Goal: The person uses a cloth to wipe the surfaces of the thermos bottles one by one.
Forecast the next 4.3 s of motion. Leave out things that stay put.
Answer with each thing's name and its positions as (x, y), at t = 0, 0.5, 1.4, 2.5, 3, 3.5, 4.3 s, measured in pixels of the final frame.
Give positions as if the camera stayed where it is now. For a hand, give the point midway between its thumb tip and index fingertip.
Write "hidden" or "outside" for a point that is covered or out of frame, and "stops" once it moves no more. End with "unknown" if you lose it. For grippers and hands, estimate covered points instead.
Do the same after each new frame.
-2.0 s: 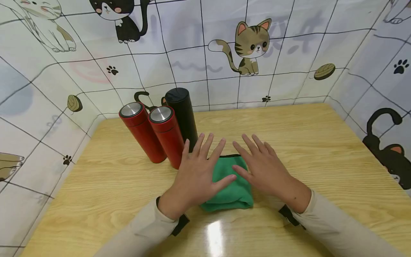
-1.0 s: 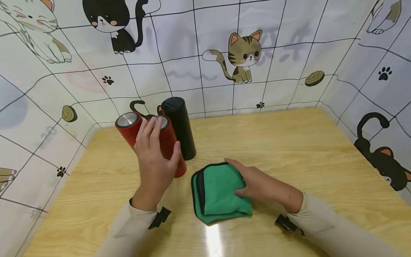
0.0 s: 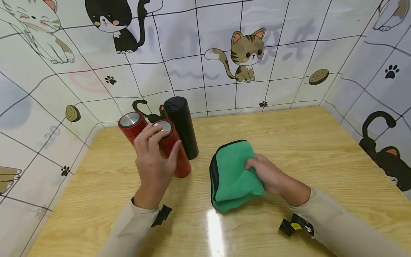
red thermos with silver-topped lid: (173, 148) (200, 161) (213, 163) stops
green cloth with black trim: (235, 176) (241, 159) (239, 171) (239, 169) (238, 169) (240, 169) (244, 163)
left hand: (173, 135) (200, 146) (219, 153) stops
right hand: (245, 166) (252, 154) (232, 174) (237, 170) (237, 169) (234, 172) (239, 167)

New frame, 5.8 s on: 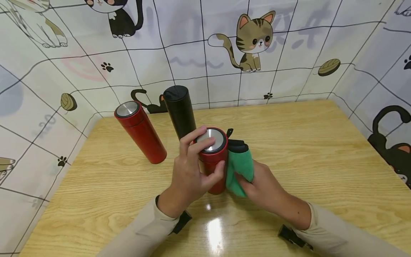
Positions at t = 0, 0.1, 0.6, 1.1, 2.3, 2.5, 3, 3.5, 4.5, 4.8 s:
green cloth with black trim: (240, 166) (240, 165) (240, 165) (242, 164) (243, 164) (245, 161) (241, 165) (244, 160) stops
right hand: (236, 170) (237, 168) (237, 168) (238, 167) (239, 165) (240, 165) (237, 164) (239, 163) stops

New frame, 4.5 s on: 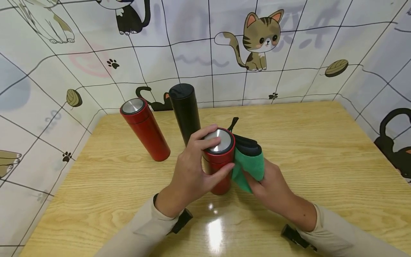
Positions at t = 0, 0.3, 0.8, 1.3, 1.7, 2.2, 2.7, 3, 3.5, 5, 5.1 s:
green cloth with black trim: (249, 162) (251, 160) (253, 159) (250, 161) (253, 159) (253, 160) (252, 161) (254, 159) stops
right hand: (243, 162) (245, 161) (247, 161) (245, 162) (246, 160) stops

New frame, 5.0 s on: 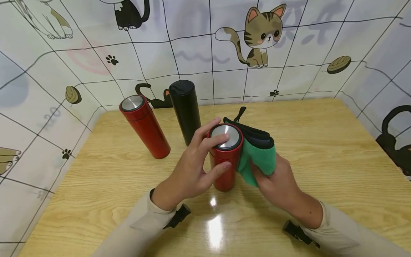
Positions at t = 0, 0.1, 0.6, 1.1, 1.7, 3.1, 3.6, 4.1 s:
green cloth with black trim: (257, 155) (255, 156) (255, 157) (251, 161) (253, 160) (248, 162) (250, 161) (252, 159)
left hand: (232, 150) (231, 150) (229, 152) (228, 155) (226, 153) (226, 143) (227, 143) (231, 145)
right hand: (251, 156) (249, 157) (250, 161) (245, 166) (247, 162) stops

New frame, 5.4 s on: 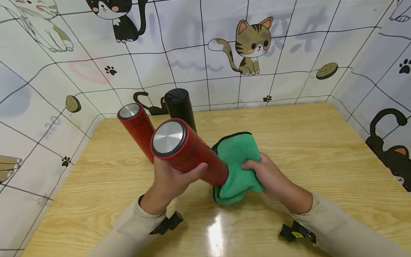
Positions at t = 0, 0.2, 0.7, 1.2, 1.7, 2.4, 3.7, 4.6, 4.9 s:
red thermos with silver-topped lid: (194, 155) (190, 156) (192, 156) (189, 153) (187, 156) (194, 166) (187, 173) (194, 172) (203, 169)
green cloth with black trim: (238, 168) (237, 170) (236, 173) (235, 173) (232, 179) (235, 172) (235, 164) (238, 167) (238, 174)
left hand: (197, 147) (193, 150) (195, 152) (192, 151) (198, 146) (214, 158) (210, 167) (214, 165) (221, 163)
right hand: (242, 163) (239, 165) (238, 165) (238, 168) (234, 173) (238, 164) (234, 163) (239, 163) (238, 168)

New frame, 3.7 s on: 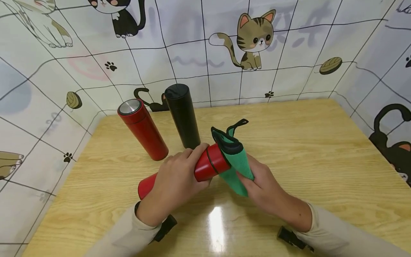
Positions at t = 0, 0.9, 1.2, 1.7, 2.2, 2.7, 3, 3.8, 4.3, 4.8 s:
red thermos with silver-topped lid: (187, 170) (195, 169) (203, 166) (207, 162) (193, 158) (190, 160) (187, 156) (205, 129) (224, 121) (226, 117)
green cloth with black trim: (236, 161) (239, 164) (239, 171) (236, 177) (230, 174) (232, 178) (232, 179) (249, 198) (244, 205) (243, 205)
left hand: (211, 164) (215, 162) (222, 160) (219, 152) (205, 145) (199, 152) (194, 146) (210, 111) (230, 106) (233, 103)
right hand: (234, 160) (240, 160) (239, 164) (234, 169) (232, 167) (233, 167) (231, 170) (249, 188) (244, 196) (243, 196)

